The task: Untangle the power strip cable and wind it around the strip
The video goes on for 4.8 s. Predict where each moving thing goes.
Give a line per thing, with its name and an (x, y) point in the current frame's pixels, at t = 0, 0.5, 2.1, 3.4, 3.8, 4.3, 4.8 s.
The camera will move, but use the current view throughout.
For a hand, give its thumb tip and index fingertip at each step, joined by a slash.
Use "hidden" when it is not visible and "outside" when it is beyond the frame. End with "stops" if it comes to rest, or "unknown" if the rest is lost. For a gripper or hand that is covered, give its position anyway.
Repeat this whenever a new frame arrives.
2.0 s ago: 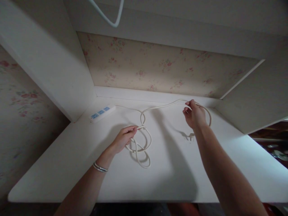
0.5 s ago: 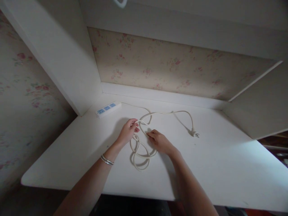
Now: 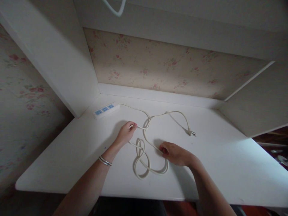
white power cable with plug: (145, 137) (142, 133) (140, 143) (136, 142) (134, 145) (137, 153) (145, 150)
left hand: (138, 125)/(137, 126) (138, 124)/(139, 127) (140, 125)/(140, 128) (134, 120)/(136, 122) (128, 117)/(129, 122) (123, 117)/(125, 121) (131, 120)/(127, 119)
right hand: (163, 153)/(162, 154) (145, 129)/(145, 132) (171, 103)/(169, 105) (141, 117)/(142, 120) (140, 136)/(139, 129) (171, 130)/(170, 131) (169, 131)/(168, 129)

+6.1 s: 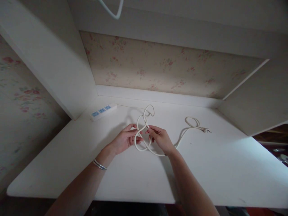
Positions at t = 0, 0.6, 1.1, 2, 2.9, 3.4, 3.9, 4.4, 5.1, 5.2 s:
left hand: (138, 131)/(138, 129) (137, 128)/(132, 126) (132, 125)/(128, 125) (140, 134)/(137, 139) (143, 135)/(145, 144) (146, 139)/(148, 140) (136, 165)/(133, 167) (146, 160)/(150, 169) (146, 137)/(148, 131) (145, 138)/(147, 130)
right hand: (149, 129)/(145, 130) (154, 130)/(149, 126) (152, 130)/(152, 132) (152, 128)/(150, 127) (159, 123)/(156, 125) (154, 125)/(151, 126) (166, 122)/(163, 123) (163, 122)/(160, 124) (154, 125)/(151, 122) (155, 125)/(152, 123)

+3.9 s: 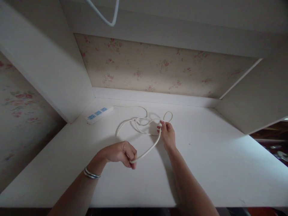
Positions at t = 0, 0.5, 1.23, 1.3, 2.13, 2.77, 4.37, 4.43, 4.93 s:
white power cable with plug: (144, 131) (143, 132) (138, 134) (138, 134) (141, 128) (138, 123) (152, 122) (151, 126) (155, 131)
left hand: (133, 169)/(130, 171) (143, 163)/(148, 172) (143, 139)/(145, 133) (142, 140)/(144, 132) (131, 136)/(130, 136) (117, 129)/(111, 136) (128, 121)/(134, 123) (126, 121)/(131, 122) (127, 131)/(132, 132)
right hand: (163, 123)/(161, 124) (161, 123)/(158, 126) (151, 127)/(149, 123) (152, 127)/(149, 124) (166, 122)/(165, 126) (169, 123)/(167, 122) unknown

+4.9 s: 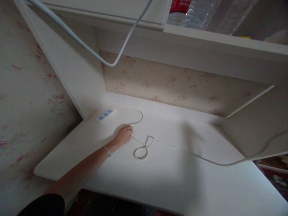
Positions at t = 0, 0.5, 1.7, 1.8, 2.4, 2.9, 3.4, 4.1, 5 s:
white power strip with blue sockets: (107, 114) (106, 116) (114, 138) (115, 140) (124, 132) (130, 147) (132, 146) (132, 151) (132, 158)
white power cable with plug: (153, 140) (156, 138) (171, 144) (163, 145) (162, 150) (175, 183) (181, 175) (184, 197) (152, 150)
left hand: (129, 135)/(133, 136) (115, 120)/(117, 115) (117, 146)/(113, 133) (116, 152)/(115, 135) (123, 138)/(126, 123) (128, 153)/(135, 146) (129, 153)/(137, 135) (131, 156)/(141, 143) (133, 169)/(139, 151)

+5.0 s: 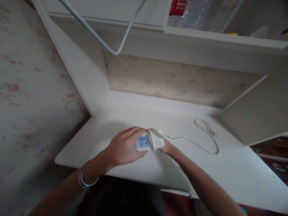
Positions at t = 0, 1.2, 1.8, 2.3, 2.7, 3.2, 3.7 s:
white power strip with blue sockets: (141, 142) (146, 153) (141, 130) (146, 153) (149, 166) (153, 171) (142, 140)
white power cable with plug: (158, 137) (158, 150) (148, 132) (156, 151) (160, 167) (164, 172) hidden
left hand: (144, 148)/(148, 133) (148, 159)/(152, 144) (141, 134)/(141, 125) (148, 161)/(151, 151) (154, 187)/(154, 162) (161, 197)/(157, 167) (149, 150)/(144, 132)
right hand: (149, 132)/(150, 142) (156, 129)/(157, 139) (153, 150)/(154, 151) (156, 128)/(153, 127) (153, 135)/(149, 134) (153, 131)/(150, 129) unknown

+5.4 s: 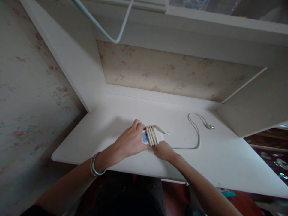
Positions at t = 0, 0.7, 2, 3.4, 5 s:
white power strip with blue sockets: (145, 137) (147, 139) (146, 134) (151, 141) (152, 134)
white power cable with plug: (152, 136) (154, 135) (152, 131) (160, 138) (159, 133)
left hand: (144, 142)/(145, 130) (145, 140)/(145, 136) (150, 142)/(145, 132) (149, 145)/(151, 135) (147, 140)/(150, 129)

